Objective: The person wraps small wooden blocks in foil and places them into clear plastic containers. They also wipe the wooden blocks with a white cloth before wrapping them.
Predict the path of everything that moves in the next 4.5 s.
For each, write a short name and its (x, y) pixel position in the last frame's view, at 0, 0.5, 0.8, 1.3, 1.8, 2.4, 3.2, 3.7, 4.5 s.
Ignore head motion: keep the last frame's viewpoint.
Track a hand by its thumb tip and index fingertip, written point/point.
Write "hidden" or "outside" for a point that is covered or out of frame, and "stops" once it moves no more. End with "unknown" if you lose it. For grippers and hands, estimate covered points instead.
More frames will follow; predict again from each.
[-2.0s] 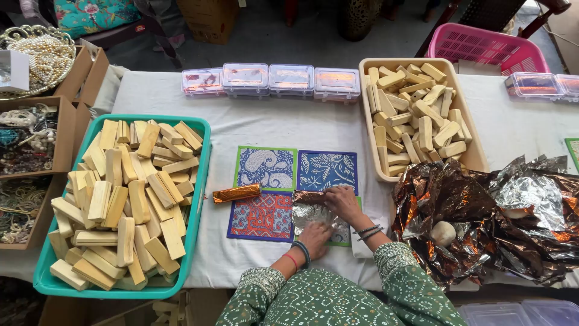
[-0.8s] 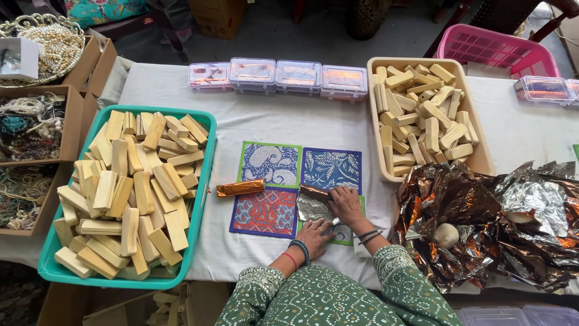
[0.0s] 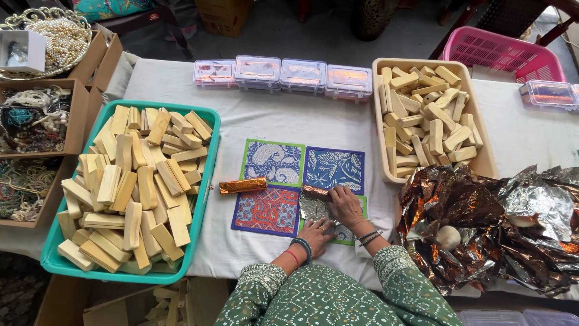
dark brown foil-wrapped block: (320, 193) (319, 197) (318, 199) (318, 197) (316, 205) (315, 212) (319, 218) (303, 219) (248, 192)
left hand: (324, 251)/(335, 234) (323, 250)/(336, 234) (323, 250)/(335, 234) (324, 250)/(337, 233) (323, 251)/(335, 233) (321, 252)/(330, 235) (310, 218)/(313, 212) (294, 224)/(292, 215) (234, 202)/(224, 190)
right hand: (330, 203)/(331, 192) (329, 207)/(330, 199) (330, 209)/(330, 198) (332, 206)/(333, 199) (329, 214)/(330, 208) (325, 221)/(322, 215) (328, 227)/(327, 213) (317, 227)/(317, 216) (258, 197)/(261, 185)

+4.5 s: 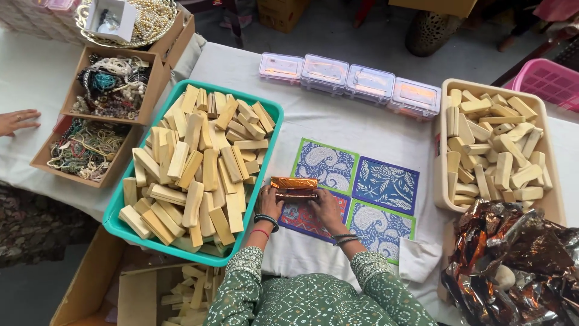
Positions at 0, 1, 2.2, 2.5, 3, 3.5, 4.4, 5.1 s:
dark brown foil-wrapped block: (296, 195) (309, 195) (289, 193) stops
clear plastic container with hinged lid: hidden outside outside outside (454, 229) (393, 205) (379, 215) (404, 196)
white cloth: (418, 259) (418, 259) (418, 259) (418, 259) (418, 259) (418, 259) (418, 259) (404, 201)
left hand: (283, 202)/(276, 189) (321, 215)/(321, 195) (333, 224)/(335, 228) (338, 226)/(341, 230) (383, 223)/(388, 218) (364, 214)/(363, 199) (346, 195)/(348, 196) (364, 195)/(375, 193)
right hand: (310, 202)/(314, 191) (379, 269)/(383, 261) outside outside (450, 244)/(451, 235) (401, 225)/(396, 221) (395, 237)/(408, 227) (385, 206)/(389, 201)

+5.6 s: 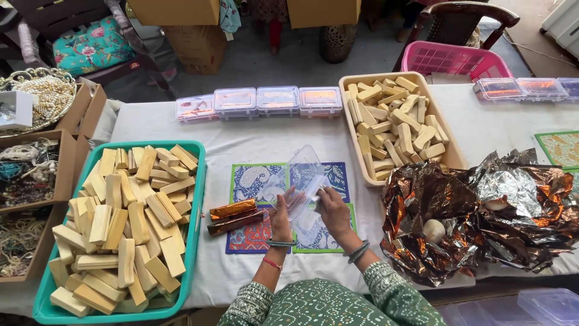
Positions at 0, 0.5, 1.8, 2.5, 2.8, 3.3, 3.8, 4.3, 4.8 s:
clear plastic container with hinged lid: (304, 184) (307, 182) (316, 197) (310, 188) (309, 183) (308, 180) (314, 185) (309, 196) (310, 202)
white cloth: (318, 195) (305, 214) (297, 199) (315, 202) (324, 192) (324, 190) (300, 222) (352, 194) (353, 204)
left hand: (281, 196)/(297, 189) (287, 195)/(296, 186) (281, 193)/(292, 183) (274, 187)/(289, 180) (282, 190)/(298, 184) (293, 191)/(304, 184) (281, 193)/(294, 184) (253, 192)/(271, 185) (251, 194)/(268, 189)
right hand: (321, 200)/(320, 190) (304, 212)/(302, 210) (297, 219)/(291, 211) (327, 214)/(323, 203) (324, 200)/(324, 186) (325, 200)/(322, 188) (302, 227)/(298, 221) (360, 195)/(357, 191) (358, 203)/(356, 199)

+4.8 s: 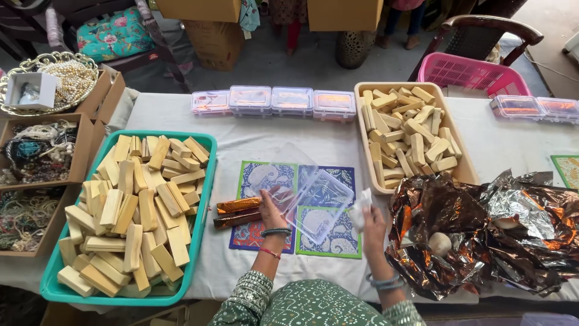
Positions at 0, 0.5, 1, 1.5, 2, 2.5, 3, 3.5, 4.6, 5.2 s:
clear plastic container with hinged lid: (317, 203) (321, 196) (313, 202) (322, 221) (311, 221) (317, 204) (331, 201) (318, 187) (315, 185) (313, 184)
white cloth: (360, 208) (350, 207) (319, 207) (364, 184) (309, 205) (349, 183) (370, 186) (326, 205) (366, 240) (366, 240)
left hand: (259, 191)/(276, 187) (303, 207)/(301, 195) (307, 203)/(291, 184) (307, 212)/(287, 183) (319, 209)/(294, 185) (288, 195)/(288, 186) (310, 204)/(310, 196) (301, 203)/(301, 202) (292, 203)/(280, 192) (300, 227)/(295, 205)
right hand: (364, 208)/(362, 204) (345, 210)/(348, 208) (323, 221)/(322, 212) (360, 190)/(359, 180) (318, 209)/(315, 195) (346, 200)/(345, 186) (380, 191)/(373, 190) (331, 222)/(328, 207) (336, 197)/(337, 197) (282, 197)/(281, 190)

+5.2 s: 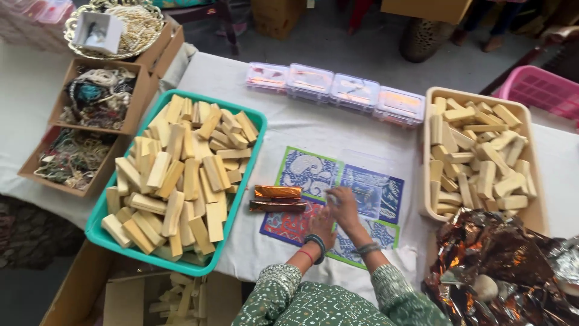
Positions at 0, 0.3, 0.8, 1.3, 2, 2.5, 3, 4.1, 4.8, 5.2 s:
orange foil-wrapped block: (278, 192) (276, 194) (275, 193) (277, 194) (346, 201) (343, 212) (340, 218) (345, 213) (344, 217) (341, 221)
left hand: (336, 231)/(335, 206) (341, 230)/(338, 207) (334, 232)/(337, 210) (330, 231)/(334, 209) (336, 207)/(334, 199) (340, 210)/(341, 205) (341, 215)/(341, 213) (344, 228)/(342, 218) (341, 232)/(336, 225) (339, 234)/(337, 223)
right hand: (327, 198)/(327, 191) (282, 195)/(281, 188) (281, 197)/(283, 189) (282, 200)/(282, 187) (347, 207)/(345, 202) (356, 215)/(368, 202) (347, 217)/(349, 205) (368, 210)/(373, 205) (366, 206)/(369, 194) (349, 226)/(346, 213)

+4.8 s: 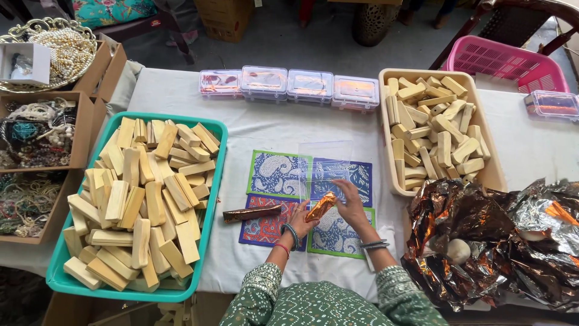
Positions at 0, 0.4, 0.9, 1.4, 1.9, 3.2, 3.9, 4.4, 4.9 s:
dark brown foil-wrapped block: (252, 213) (252, 213) (252, 213) (252, 213) (252, 213) (252, 213) (252, 213) (247, 199) (250, 206)
orange foil-wrapped block: (320, 207) (316, 213) (327, 204) (319, 180) (315, 180) (324, 173) (320, 173) stops
clear plastic container with hinged lid: (325, 182) (325, 182) (325, 182) (325, 182) (325, 182) (313, 178) (320, 179) stops
left hand: (319, 223)/(314, 217) (317, 226)/(314, 215) (297, 196)/(308, 199) (312, 214)/(309, 215) (311, 207)/(306, 203) (313, 184)/(313, 173) (312, 204)/(310, 188) (261, 220)/(261, 216) (239, 211)/(252, 209)
right hand: (337, 194)/(338, 182) (323, 217)/(319, 204) (338, 205)/(338, 206) (326, 180)/(328, 177) (321, 180)/(322, 179) (333, 180)/(334, 169) (331, 178)/(326, 170) (254, 192)/(255, 190) (255, 204)/(254, 197)

